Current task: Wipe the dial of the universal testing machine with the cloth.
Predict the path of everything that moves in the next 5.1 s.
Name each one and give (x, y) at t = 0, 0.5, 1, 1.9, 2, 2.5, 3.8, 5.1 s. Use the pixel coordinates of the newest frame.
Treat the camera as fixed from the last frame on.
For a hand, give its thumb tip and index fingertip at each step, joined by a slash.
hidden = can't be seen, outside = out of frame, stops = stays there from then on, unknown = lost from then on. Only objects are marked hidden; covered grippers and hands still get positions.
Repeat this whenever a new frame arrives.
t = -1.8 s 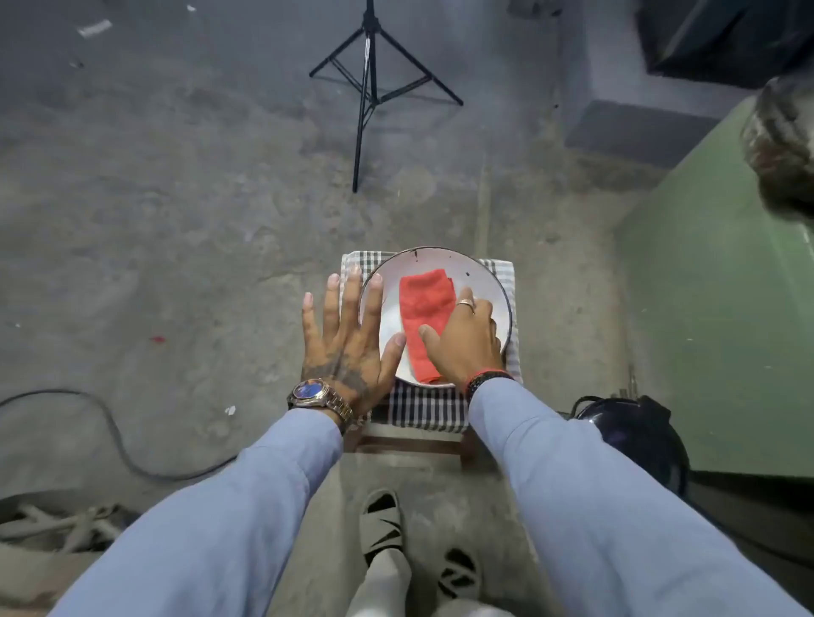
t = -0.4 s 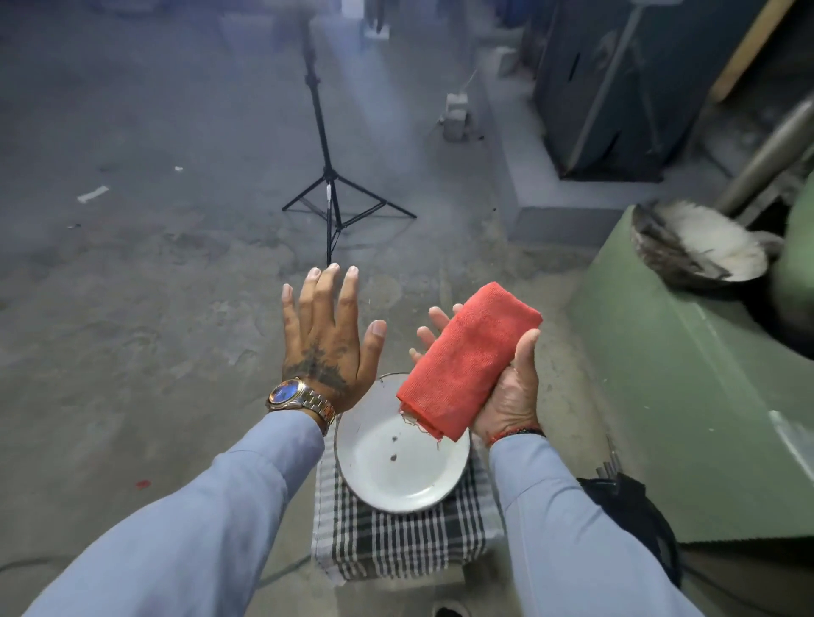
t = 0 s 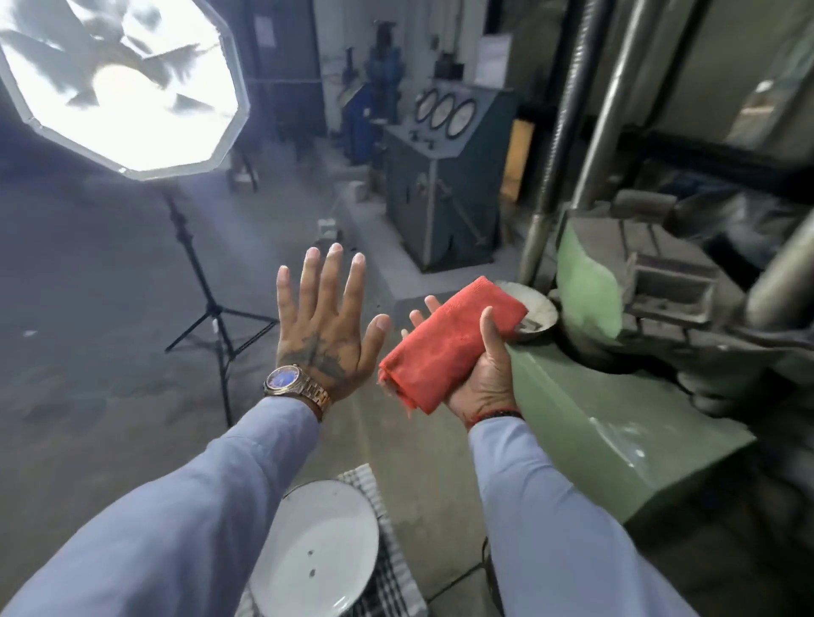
red cloth: (452, 345) outside hidden hidden hidden hidden hidden hidden
left hand: (377, 314)/(351, 258) outside unknown
right hand: (475, 306)/(429, 305) outside unknown

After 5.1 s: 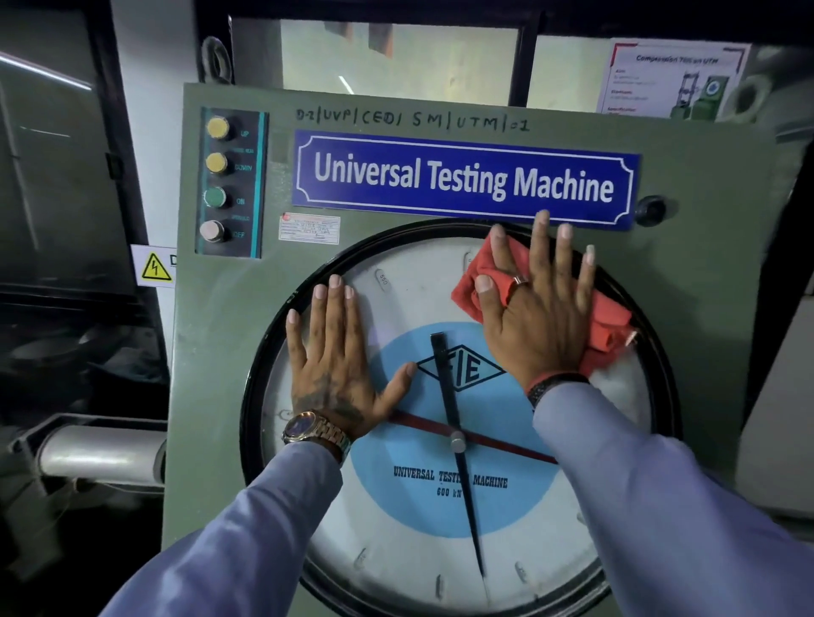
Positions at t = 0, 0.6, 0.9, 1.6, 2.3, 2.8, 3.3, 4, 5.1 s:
red cloth: (543, 303) (483, 289) (593, 345) (536, 257) (400, 261) (590, 287) (525, 262) (387, 274) (48, 423)
left hand: (404, 358)/(340, 289) (419, 370)/(363, 293) (439, 372)/(383, 290) (430, 378)/(379, 297) (391, 410)/(343, 326) (389, 411)/(337, 332) (391, 409)/(341, 325) (380, 398)/(332, 326) outside
right hand: (486, 277)/(504, 222) (421, 292)/(448, 224) (531, 323)/(592, 274) (453, 212)/(484, 206) (329, 249)/(349, 228) (548, 253)/(571, 217) (445, 234)/(475, 199) (320, 301)/(323, 223) (63, 308)/outside

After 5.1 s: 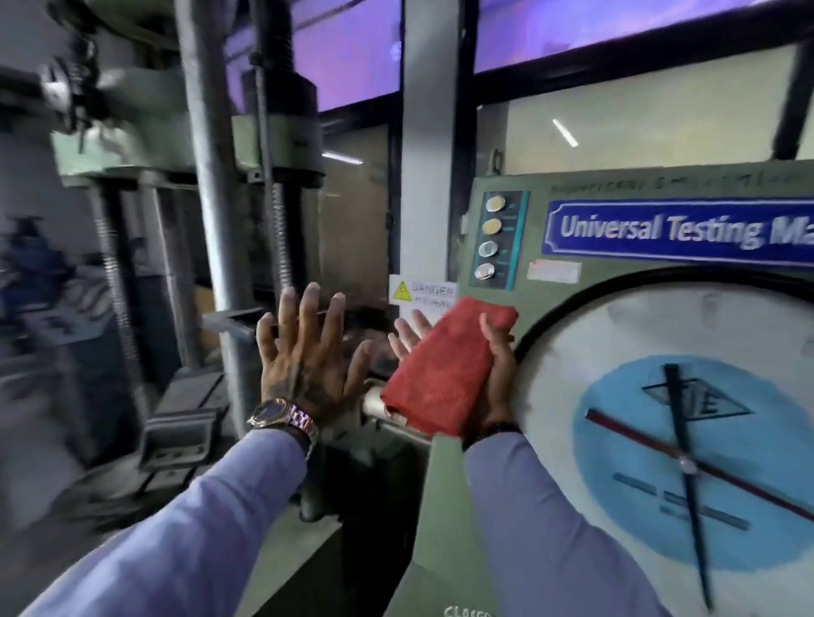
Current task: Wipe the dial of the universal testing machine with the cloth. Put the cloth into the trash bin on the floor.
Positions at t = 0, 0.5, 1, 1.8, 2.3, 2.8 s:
red cloth: (449, 366) (167, 505) outside outside outside outside
left hand: (364, 347)/(332, 306) (10, 569)/outside outside outside outside outside
right hand: (473, 314)/(416, 310) (158, 470)/(102, 474) outside outside outside outside

